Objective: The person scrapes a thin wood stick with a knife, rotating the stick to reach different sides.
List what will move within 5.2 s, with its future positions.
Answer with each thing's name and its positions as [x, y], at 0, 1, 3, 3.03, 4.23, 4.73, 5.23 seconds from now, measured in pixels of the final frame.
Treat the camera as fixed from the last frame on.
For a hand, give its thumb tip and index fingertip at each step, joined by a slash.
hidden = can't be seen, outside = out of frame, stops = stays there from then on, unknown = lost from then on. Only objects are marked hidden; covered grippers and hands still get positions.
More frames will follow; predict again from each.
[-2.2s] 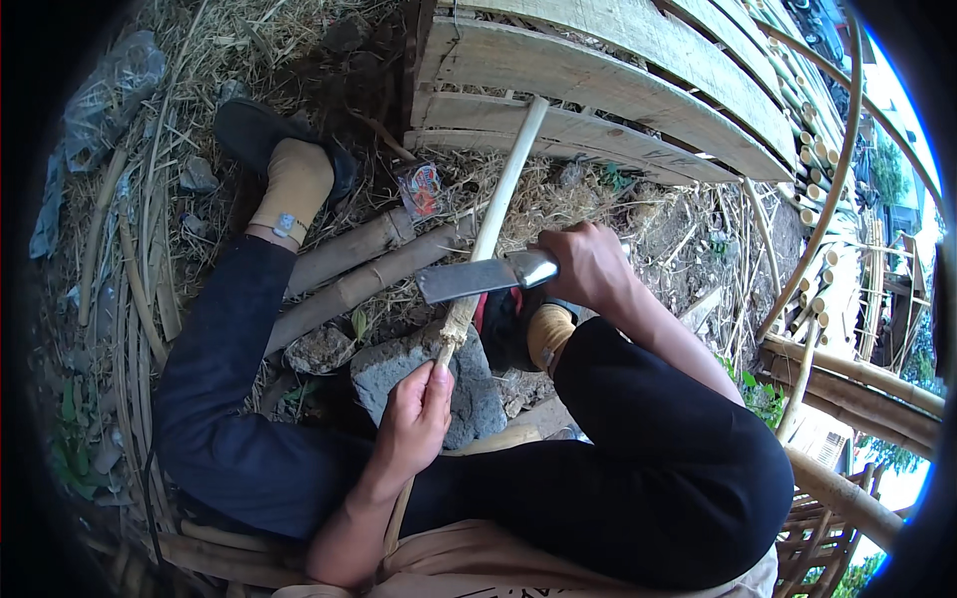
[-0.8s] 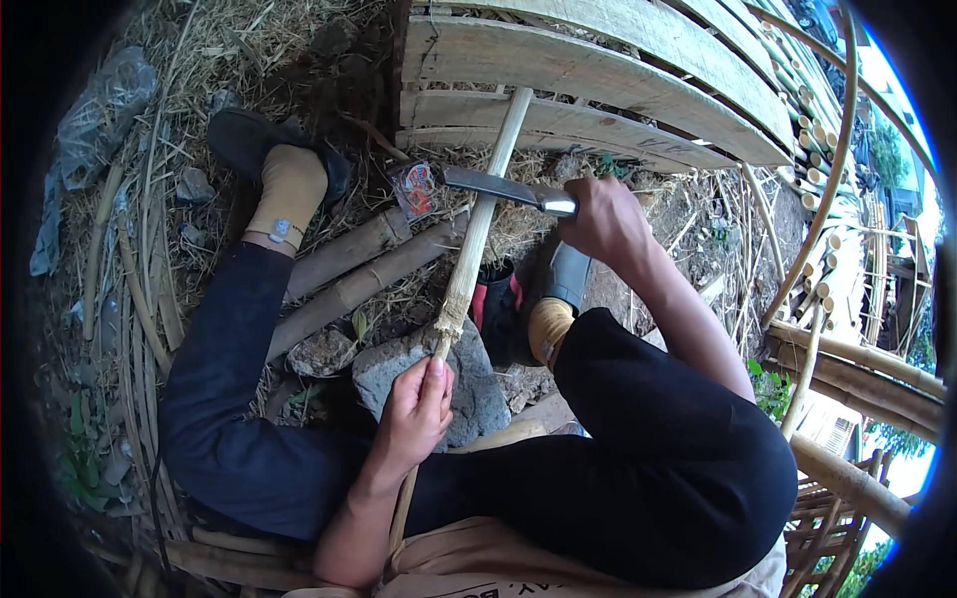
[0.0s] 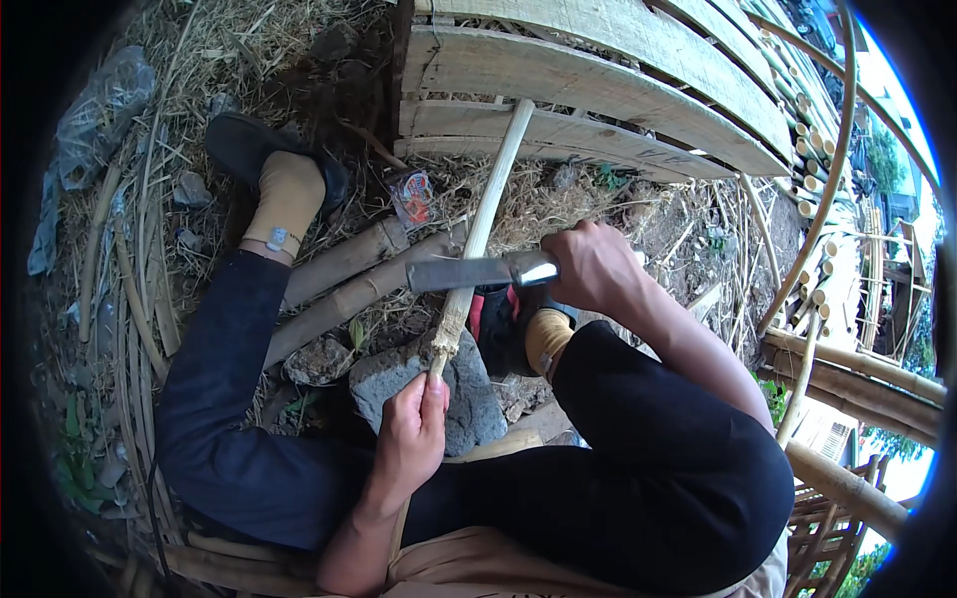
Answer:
thin pale wooden stick: [452, 320] [459, 312] [461, 316] [459, 314] [447, 320] [465, 320] [484, 329]
broad-bladed knife with metal handle: [493, 271] [548, 192] [530, 196] [516, 213] [527, 230] [514, 250] [530, 255]
left hand: [438, 376]/[442, 406] [440, 370]/[449, 403] [442, 374]/[446, 410] [440, 372]/[444, 409] [421, 380]/[435, 407] [436, 378]/[450, 410] [451, 384]/[461, 414]
right hand: [565, 256]/[565, 250] [576, 229]/[577, 220] [584, 214]/[582, 203] [580, 219]/[578, 207] [569, 269]/[581, 246] [551, 281]/[560, 260] [572, 281]/[582, 272]

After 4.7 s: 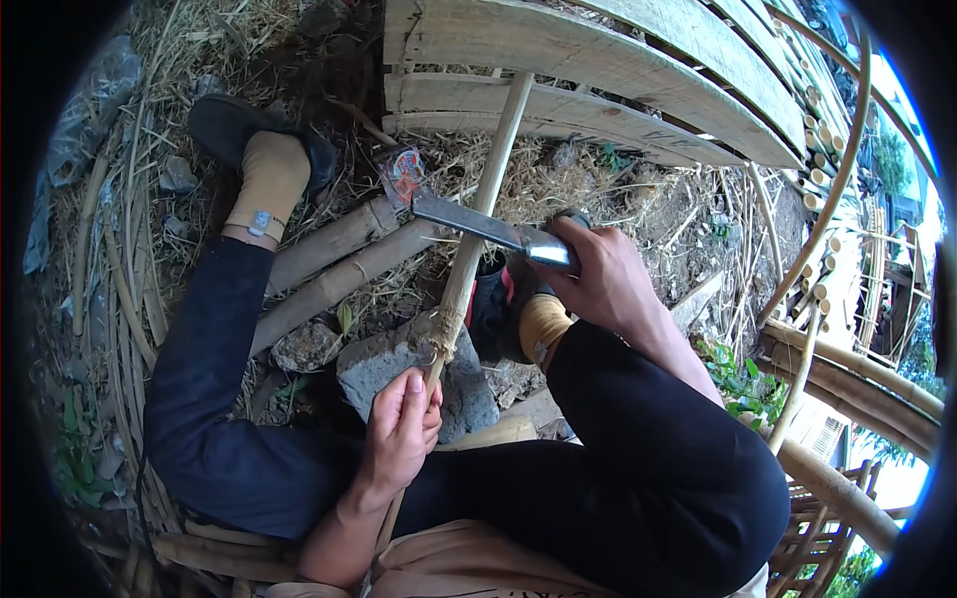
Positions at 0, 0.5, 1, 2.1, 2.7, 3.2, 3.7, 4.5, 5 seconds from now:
thin pale wooden stick: [452, 309] [472, 319] [470, 327] [451, 311] [456, 304] [454, 310] [452, 321] [463, 326] [462, 332]
broad-bladed knife with metal handle: [505, 235] [523, 240] [525, 240] [533, 161] [515, 192] [558, 140] [514, 198] [558, 191] [542, 193]
left hand: [420, 371]/[436, 404] [437, 377]/[447, 408] [439, 391]/[448, 421] [424, 383]/[434, 413] [429, 378]/[439, 405] [428, 382]/[436, 414] [427, 387]/[435, 416] [437, 388]/[442, 419] [437, 398]/[441, 428]
right hand: [544, 268]/[555, 246] [567, 269]/[578, 259] [581, 260]/[589, 249] [584, 192]/[585, 181] [581, 208]/[583, 197] [608, 181]/[608, 168] [575, 221]/[578, 210] [612, 198]/[614, 188] [598, 213]/[600, 207]

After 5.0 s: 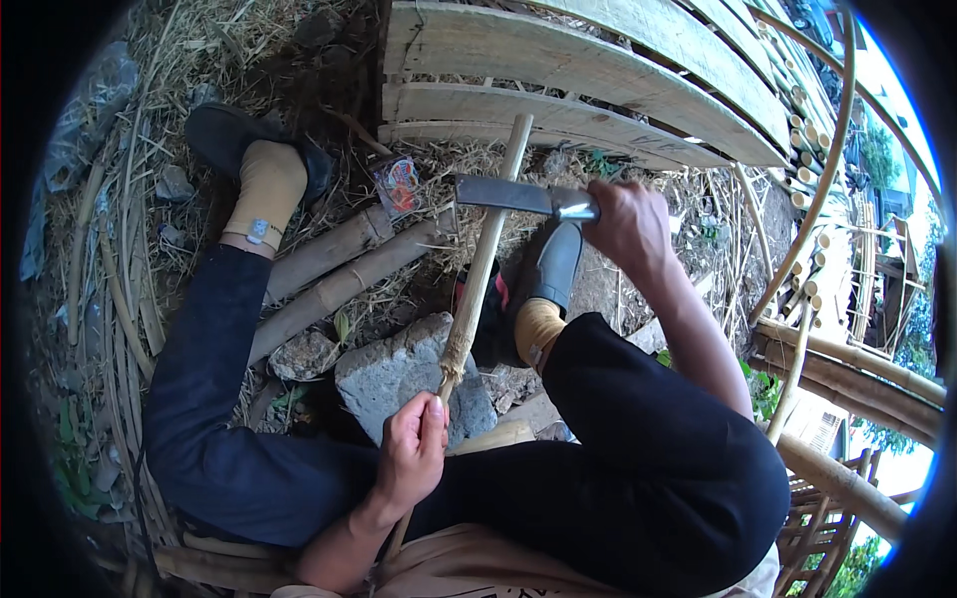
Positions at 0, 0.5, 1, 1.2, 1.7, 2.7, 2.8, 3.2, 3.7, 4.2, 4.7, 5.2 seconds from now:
thin pale wooden stick: [461, 336] [470, 343] [468, 348] [467, 348] [469, 346] [460, 342] [462, 346] [454, 334] [471, 342] [445, 360] [461, 345] [442, 339]
broad-bladed knife with metal handle: [535, 199] [571, 176] [535, 232] [579, 168] [557, 221] [569, 168] [570, 171] [538, 222] [531, 223] [490, 313] [510, 253] [502, 265]
right hand: [590, 217]/[592, 212] [614, 211]/[610, 205] [598, 228]/[599, 221] [619, 210]/[620, 208] [610, 226]/[610, 218] [616, 202]/[614, 201] [614, 213]/[613, 213] [601, 216]/[604, 210] [605, 226]/[612, 220] [559, 297]/[554, 280] [554, 275]/[566, 259] [562, 278]/[569, 260]

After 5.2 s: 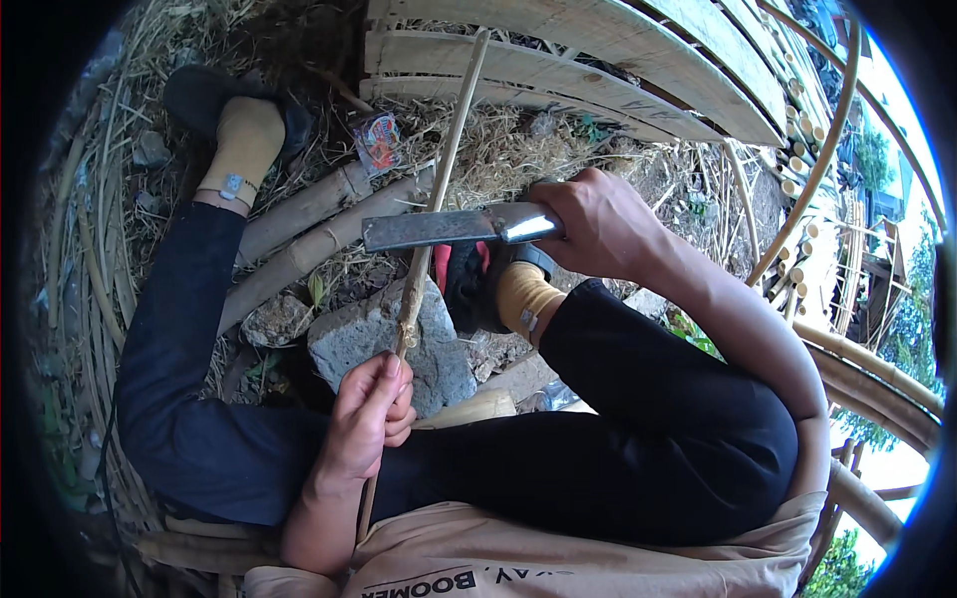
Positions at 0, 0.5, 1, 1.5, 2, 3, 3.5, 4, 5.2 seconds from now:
thin pale wooden stick: [411, 302] [416, 293] [426, 289] [430, 290] [429, 288] [438, 309] [399, 282] [405, 275] [425, 317]
broad-bladed knife with metal handle: [476, 226] [472, 218] [481, 222] [531, 125] [491, 188] [515, 172] [470, 188] [513, 92] [518, 156]
left hand: [392, 358]/[397, 395] [400, 340]/[403, 378] [410, 346]/[411, 383] [432, 368]/[417, 386] [433, 382]/[414, 382] [447, 393]/[429, 394] [380, 348]/[393, 382] [383, 345]/[393, 378] [407, 390]/[405, 420]
right hand: [540, 239]/[547, 222] [529, 231]/[531, 213] [536, 224]/[523, 200] [573, 160]/[572, 154] [559, 184]/[558, 175] [591, 191]/[593, 184] [537, 198]/[538, 186] [571, 127]/[574, 121] [585, 198]/[589, 191]

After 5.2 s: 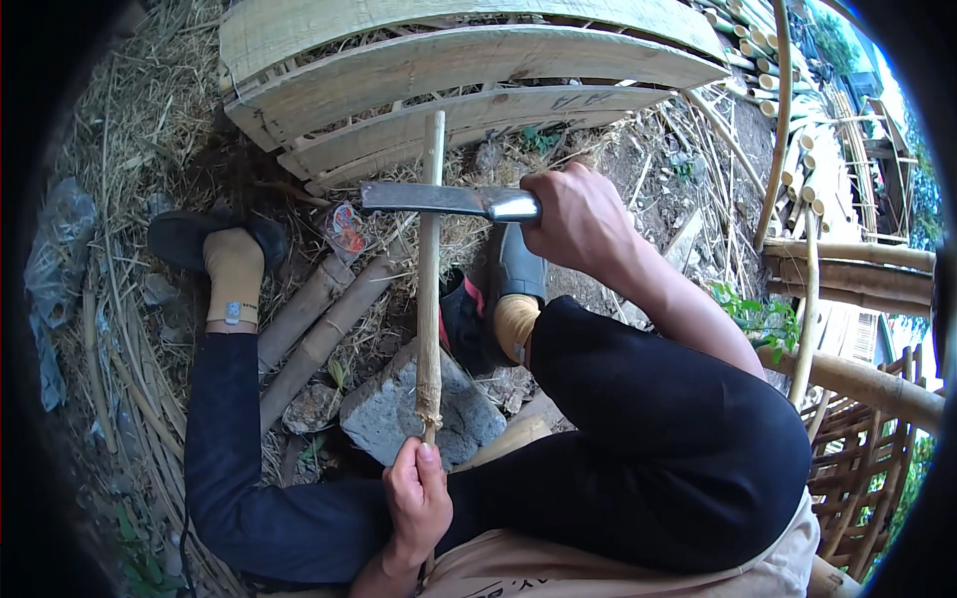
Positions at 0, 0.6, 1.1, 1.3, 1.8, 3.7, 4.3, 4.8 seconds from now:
thin pale wooden stick: [429, 374] [449, 374] [454, 372] [468, 373] [462, 372] [469, 385] [486, 382] [475, 380]
broad-bladed knife with metal handle: [464, 200] [490, 193] [481, 215] [493, 193] [503, 204] [543, 155] [576, 138] [579, 176]
left hand: [429, 442]/[436, 468] [446, 448]/[447, 474] [447, 447]/[447, 472] [453, 447]/[457, 472] [448, 443]/[449, 469] [458, 449]/[466, 476] [470, 454]/[472, 482] [462, 447]/[468, 472]
right hand: [541, 216]/[544, 208] [563, 206]/[560, 198] [566, 202]/[567, 196] [571, 205]/[574, 201] [574, 219]/[578, 212] [593, 172]/[593, 168] [629, 160]/[626, 154] [614, 192]/[613, 188]

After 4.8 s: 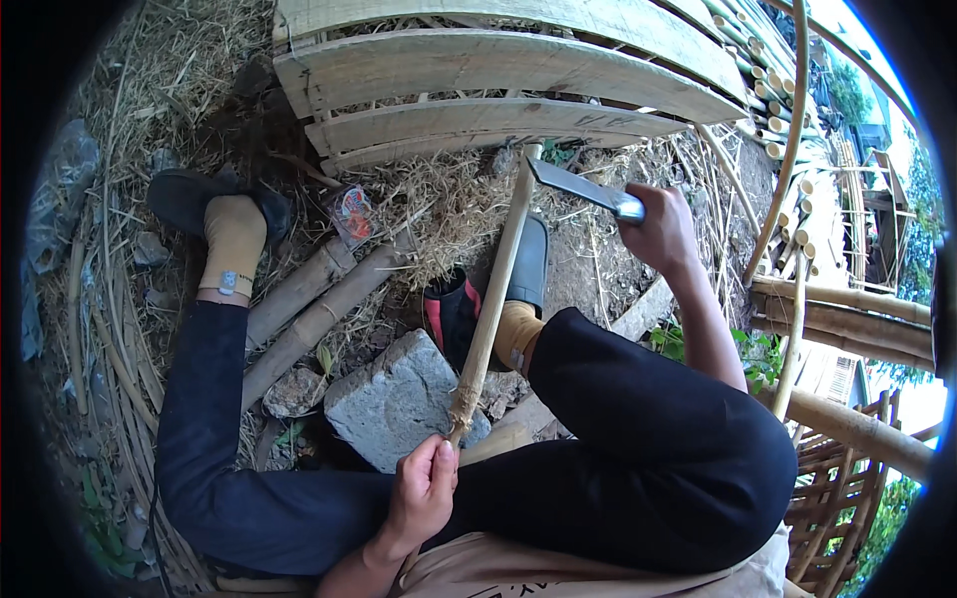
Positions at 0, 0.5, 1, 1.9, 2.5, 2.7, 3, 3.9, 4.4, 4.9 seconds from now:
thin pale wooden stick: [471, 380] [495, 387] [507, 394] [402, 362] [411, 356] [412, 360] [414, 366] [380, 348] [403, 355] [405, 358]
broad-bladed knife with metal handle: [595, 193] [601, 180] [628, 181] [502, 284] [436, 294] [434, 300] [437, 317] [430, 276] [442, 301] [445, 303]
left hand: [452, 446]/[455, 472] [467, 460]/[464, 485] [472, 466]/[473, 493] [399, 420]/[414, 447] [403, 410]/[417, 437] unknown
right hand: [626, 212]/[626, 208] [626, 198]/[626, 194] [654, 189]/[656, 187] [579, 277]/[583, 263] [502, 297]/[513, 271] [500, 296]/[509, 271] [501, 306]/[504, 283] [498, 287]/[510, 267] [505, 299]/[511, 283] [516, 297]/[512, 282]

